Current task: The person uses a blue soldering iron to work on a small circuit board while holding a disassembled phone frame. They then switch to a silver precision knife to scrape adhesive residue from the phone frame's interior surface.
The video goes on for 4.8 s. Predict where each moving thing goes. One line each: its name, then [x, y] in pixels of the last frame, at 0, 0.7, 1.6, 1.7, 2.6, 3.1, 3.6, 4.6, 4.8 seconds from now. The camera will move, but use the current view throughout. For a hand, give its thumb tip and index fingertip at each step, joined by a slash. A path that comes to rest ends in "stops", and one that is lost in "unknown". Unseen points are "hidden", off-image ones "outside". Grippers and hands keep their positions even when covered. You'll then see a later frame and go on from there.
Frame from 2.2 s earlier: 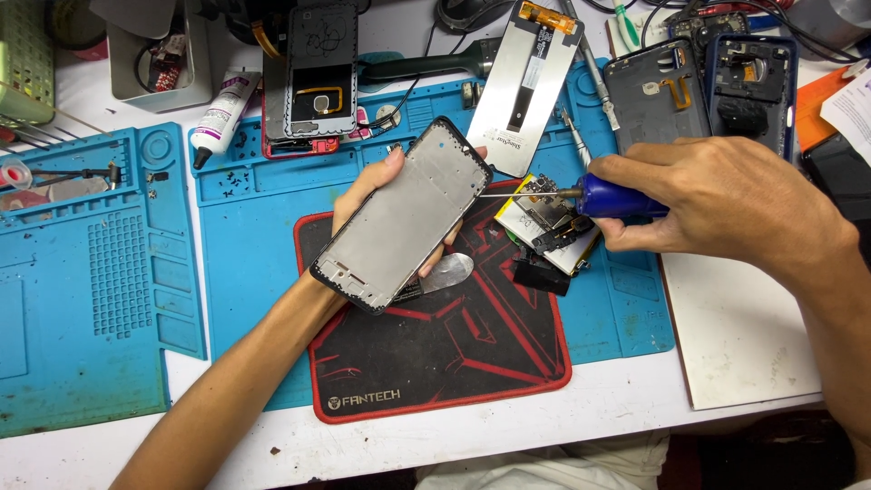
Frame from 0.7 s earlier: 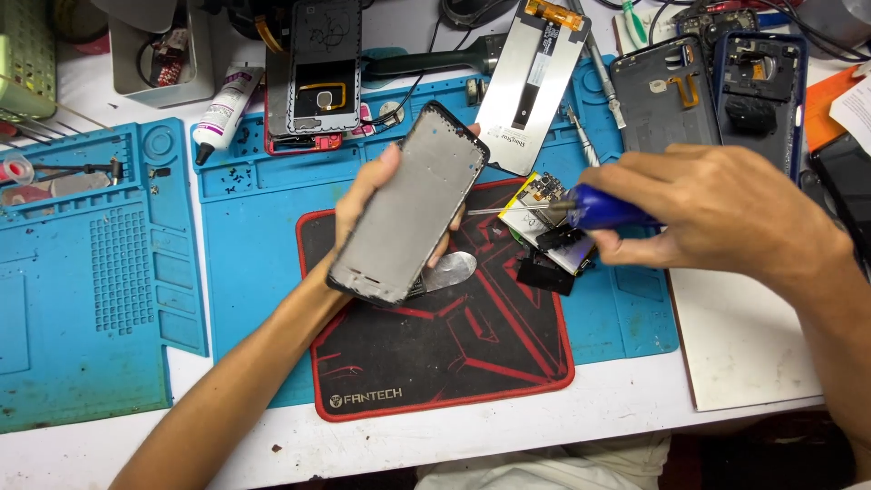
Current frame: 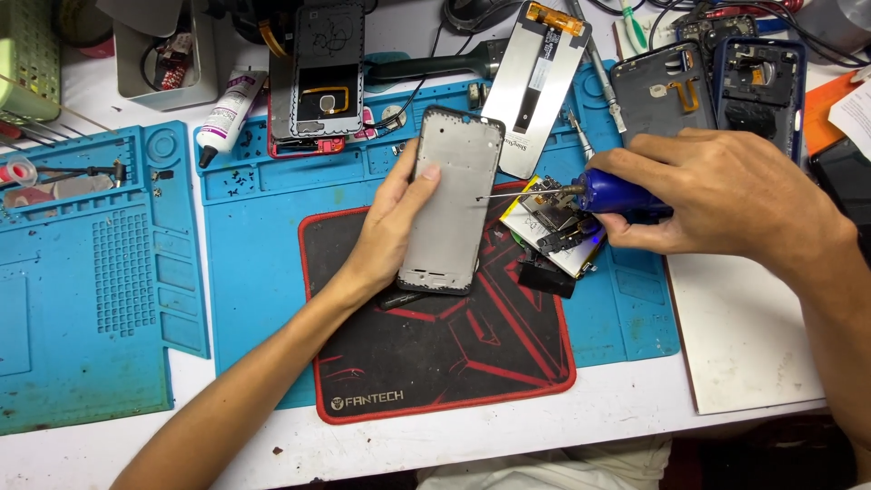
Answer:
disassembled phone frame with silver plate: [450, 201] [464, 216] [461, 225] [458, 222] [451, 213] [440, 176] [453, 193] [405, 168] [410, 175]
blue soldering iron tool: [619, 193] [606, 193] [618, 180] [614, 183] [674, 152] [689, 129] [700, 142] [601, 186] [594, 192]
left hand: [434, 170]/[451, 135] [469, 194]/[467, 202] [470, 193]/[462, 206] [467, 192]/[457, 205] [430, 171]/[426, 115] [438, 175]/[407, 106] [450, 241]/[448, 168] [358, 150]/[450, 161] [363, 157]/[445, 157]
right hand: [606, 220]/[603, 168] [593, 228]/[594, 163] [602, 224]/[599, 146] [599, 223]/[596, 147] [642, 196]/[656, 110] [661, 158]/[686, 88] [667, 167]/[688, 100] [582, 215]/[578, 156] [580, 223]/[575, 164]

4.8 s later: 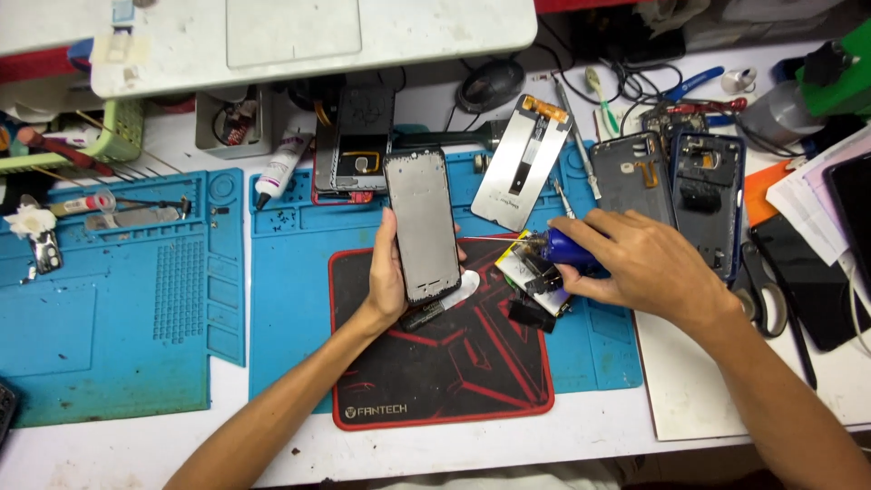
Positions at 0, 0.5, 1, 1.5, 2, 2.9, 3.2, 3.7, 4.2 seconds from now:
blue soldering iron tool: [572, 249] [565, 249] [562, 249] [564, 249] [559, 256] [561, 264] [562, 259] [559, 268] [558, 275]
left hand: [387, 212]/[453, 213] [401, 215]/[460, 226] [405, 219]/[459, 220] [403, 218]/[456, 221] [394, 214]/[455, 217] [386, 211]/[455, 215] [391, 213]/[456, 221] [388, 214]/[454, 216] [381, 211]/[450, 213]
right hand: [560, 273]/[557, 225] [552, 270]/[552, 226] [552, 271]/[553, 231] [552, 276]/[554, 234] [553, 282]/[551, 239] [556, 288]/[555, 247] [555, 286]/[556, 243] [554, 294]/[552, 248] [552, 303]/[544, 250]

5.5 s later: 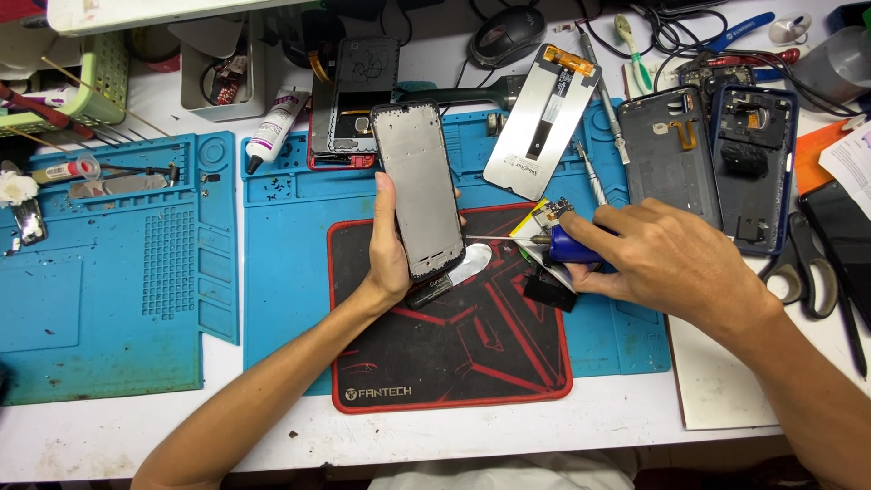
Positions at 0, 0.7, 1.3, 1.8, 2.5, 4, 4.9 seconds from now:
disassembled phone frame with silver plate: [418, 191] [419, 190] [420, 189] [394, 165] [395, 168] [427, 198] [422, 210]
blue soldering iron tool: [574, 245] [573, 251] [576, 246] [603, 218] [596, 227] [638, 213] [638, 213]
left hand: [380, 179]/[451, 174] [379, 178]/[452, 176] [374, 172]/[454, 170] [435, 183]/[438, 152] [439, 184]/[432, 141] [431, 192]/[440, 178] [408, 187]/[399, 145]
right hand: [568, 273]/[568, 218] [568, 276]/[570, 224] [569, 273]/[572, 221] [588, 243]/[593, 187] [582, 258]/[589, 209] [622, 153]/[640, 157] outside

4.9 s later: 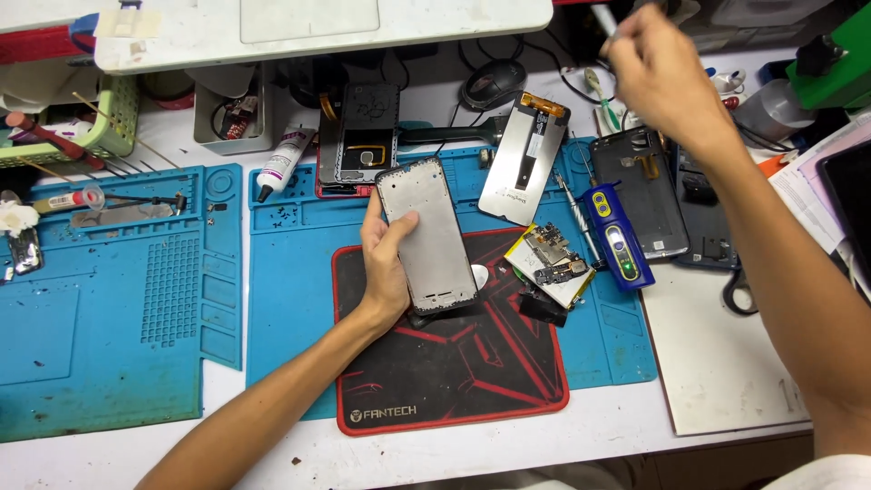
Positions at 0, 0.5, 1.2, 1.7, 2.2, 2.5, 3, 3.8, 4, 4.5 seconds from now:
disassembled phone frame with silver plate: [425, 235] [339, 166] [430, 234] [460, 285] [458, 288] [429, 279] [428, 280] [429, 279] [429, 279] [436, 288]
silver precision knife: [606, 22] [459, 274] [506, 164] [726, 238] [577, 333] [576, 353] [567, 353] [567, 352] [563, 352] [564, 362]
flat metal pry blade: [476, 278] [446, 298] [476, 193] [470, 183] stops
left hand: [413, 214]/[403, 177] [297, 162]/[283, 106] [417, 216]/[389, 132] [424, 306]/[469, 266] [440, 272]/[453, 261] [436, 280]/[450, 261] [432, 283]/[449, 259] [434, 285]/[451, 264] [437, 283]/[452, 267] [443, 296]/[465, 286]
right hand: [617, 42]/[615, 55] [482, 294]/[464, 237] [497, 195]/[509, 175] [678, 209]/[618, 237] [529, 315]/[530, 302] [531, 332]/[528, 316] [522, 326]/[525, 315] [523, 325]/[525, 319] [522, 324]/[525, 320] [517, 325]/[516, 325]

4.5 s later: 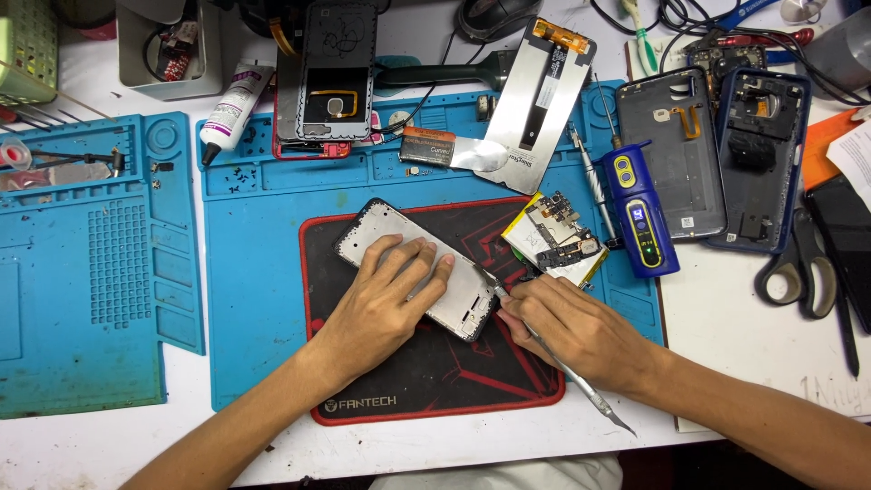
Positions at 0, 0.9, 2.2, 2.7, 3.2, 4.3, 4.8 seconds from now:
disassembled phone frame with silver plate: [418, 269] [424, 272] [439, 235] [409, 231] [404, 232] [407, 237] [411, 237]
silver precision knife: [561, 359] [592, 377] [609, 331] [589, 338] [584, 314] [577, 325] [577, 333]
left hand: [426, 279]/[452, 268] [435, 279]/[457, 269] [485, 243]/[502, 203] [456, 230]/[454, 209] [446, 227]/[448, 217] [451, 235]/[452, 226] [456, 241]/[452, 224]
right hand: [510, 314]/[509, 315] [528, 320]/[541, 332] [548, 266]/[522, 257] [533, 291]/[537, 278] [517, 269]/[520, 265] [504, 280]/[514, 284] [506, 282]/[516, 286]

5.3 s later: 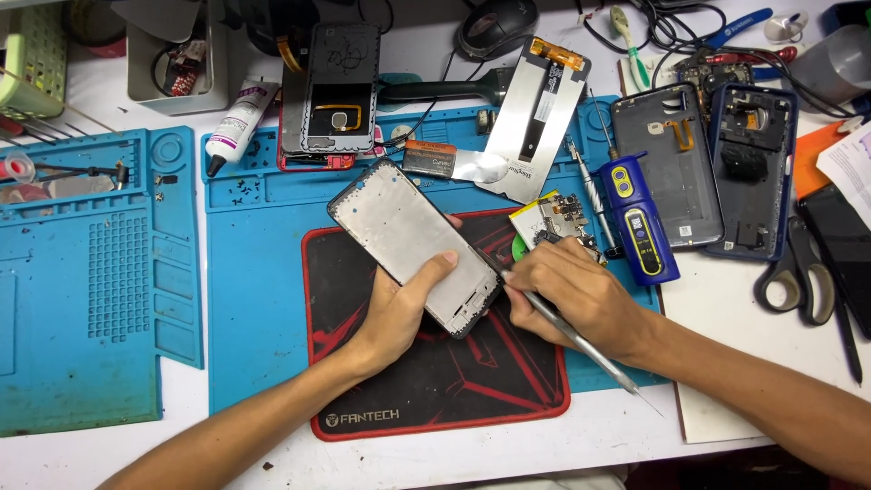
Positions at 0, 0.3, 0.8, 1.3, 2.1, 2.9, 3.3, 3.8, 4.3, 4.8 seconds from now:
disassembled phone frame with silver plate: [415, 248] [412, 248] [397, 248] [398, 244] [396, 244] [400, 245] [409, 248] [413, 252] [388, 244] [387, 243]
silver precision knife: [574, 336] [572, 342] [581, 333] [586, 330] [581, 334] [590, 334] [581, 331] [565, 320] [591, 332] [569, 334]
left hand: [461, 251]/[458, 230] [457, 249]/[458, 241] [443, 234]/[443, 234] [441, 237]/[442, 228] [441, 233]/[440, 230] [457, 238]/[450, 222] [462, 250]/[454, 225] [456, 249]/[453, 244] [438, 228]/[438, 226] [438, 227]/[440, 223]
right hand: [507, 286]/[515, 295] [505, 288]/[513, 295] [505, 303]/[511, 293] [521, 288]/[522, 290] [515, 282]/[519, 291] [515, 289]/[525, 293] [509, 286]/[517, 290] [503, 276]/[504, 281] [521, 287]/[520, 284] [511, 284]/[518, 288]

